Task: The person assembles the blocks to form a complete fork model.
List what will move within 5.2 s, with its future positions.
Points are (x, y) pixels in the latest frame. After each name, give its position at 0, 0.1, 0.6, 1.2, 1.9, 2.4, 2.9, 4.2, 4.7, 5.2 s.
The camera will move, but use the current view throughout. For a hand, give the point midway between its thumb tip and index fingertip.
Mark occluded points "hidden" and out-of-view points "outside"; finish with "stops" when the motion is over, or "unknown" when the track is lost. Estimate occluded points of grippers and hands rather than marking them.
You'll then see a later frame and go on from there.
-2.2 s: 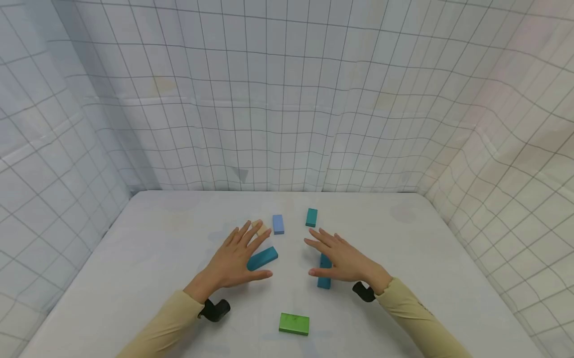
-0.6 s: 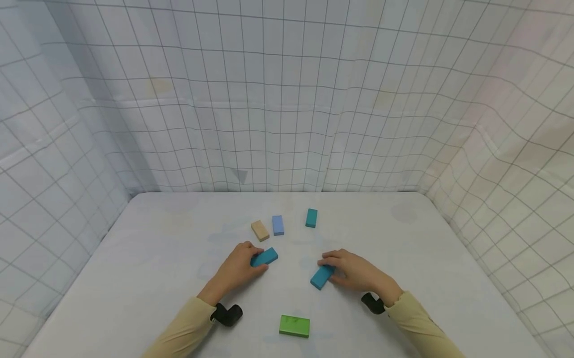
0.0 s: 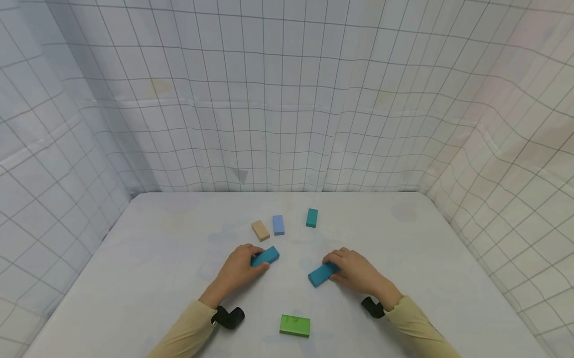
long blue block: (265, 259) (265, 257) (273, 257) (283, 268) (288, 273) (289, 273) stops
long blue block: (325, 272) (324, 272) (323, 262) (323, 258) (317, 251) (315, 250) (313, 247) (297, 237) (296, 242) (297, 245)
left hand: (258, 259) (258, 258) (267, 258) (278, 265) (285, 263) (282, 262) (283, 276) (285, 281) stops
right hand: (318, 271) (317, 271) (315, 265) (315, 261) (309, 256) (307, 254) (304, 252) (290, 240) (292, 243) (293, 246)

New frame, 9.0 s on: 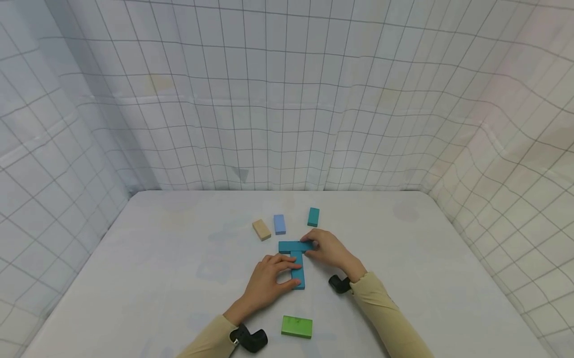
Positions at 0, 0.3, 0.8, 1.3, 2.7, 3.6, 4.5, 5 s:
green block: (297, 327) (297, 327) (297, 327) (297, 327) (297, 327) (308, 321) (317, 316) (318, 316)
right hand: (294, 248) (295, 248) (295, 248) (293, 246) (291, 318) (302, 320) (307, 312) (308, 311)

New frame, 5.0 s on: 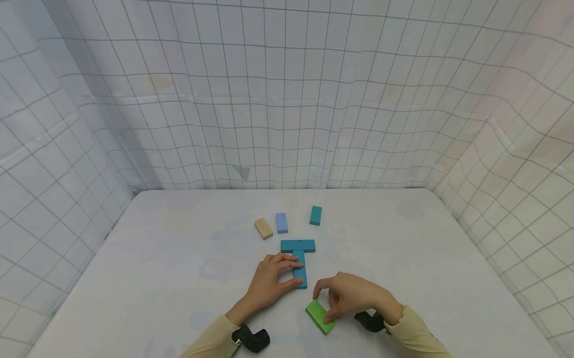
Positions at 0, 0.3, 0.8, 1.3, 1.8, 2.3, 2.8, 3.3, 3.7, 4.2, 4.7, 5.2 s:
green block: (320, 316) (322, 313) (323, 313) (324, 312) (323, 312) (323, 313) (314, 313) (310, 313) (311, 313) (308, 306) (304, 304) (302, 303)
right hand: (310, 311) (314, 309) (315, 307) (313, 307) (314, 316) (312, 315) (302, 313) (299, 318) (304, 322) (302, 317) (299, 315) (297, 313)

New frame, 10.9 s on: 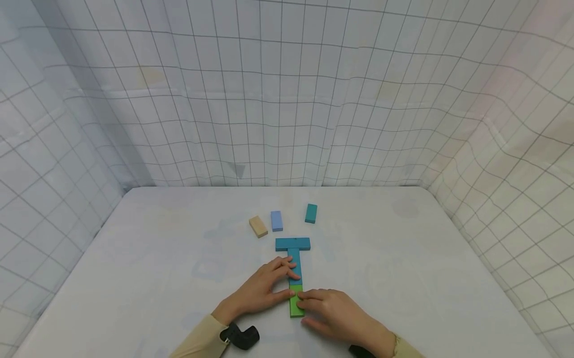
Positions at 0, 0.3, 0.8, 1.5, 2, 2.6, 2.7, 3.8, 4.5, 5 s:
right hand: (290, 313) (292, 313) (294, 313) (308, 258) (308, 230) (305, 212) (303, 212) (301, 214) (304, 220) (305, 223)

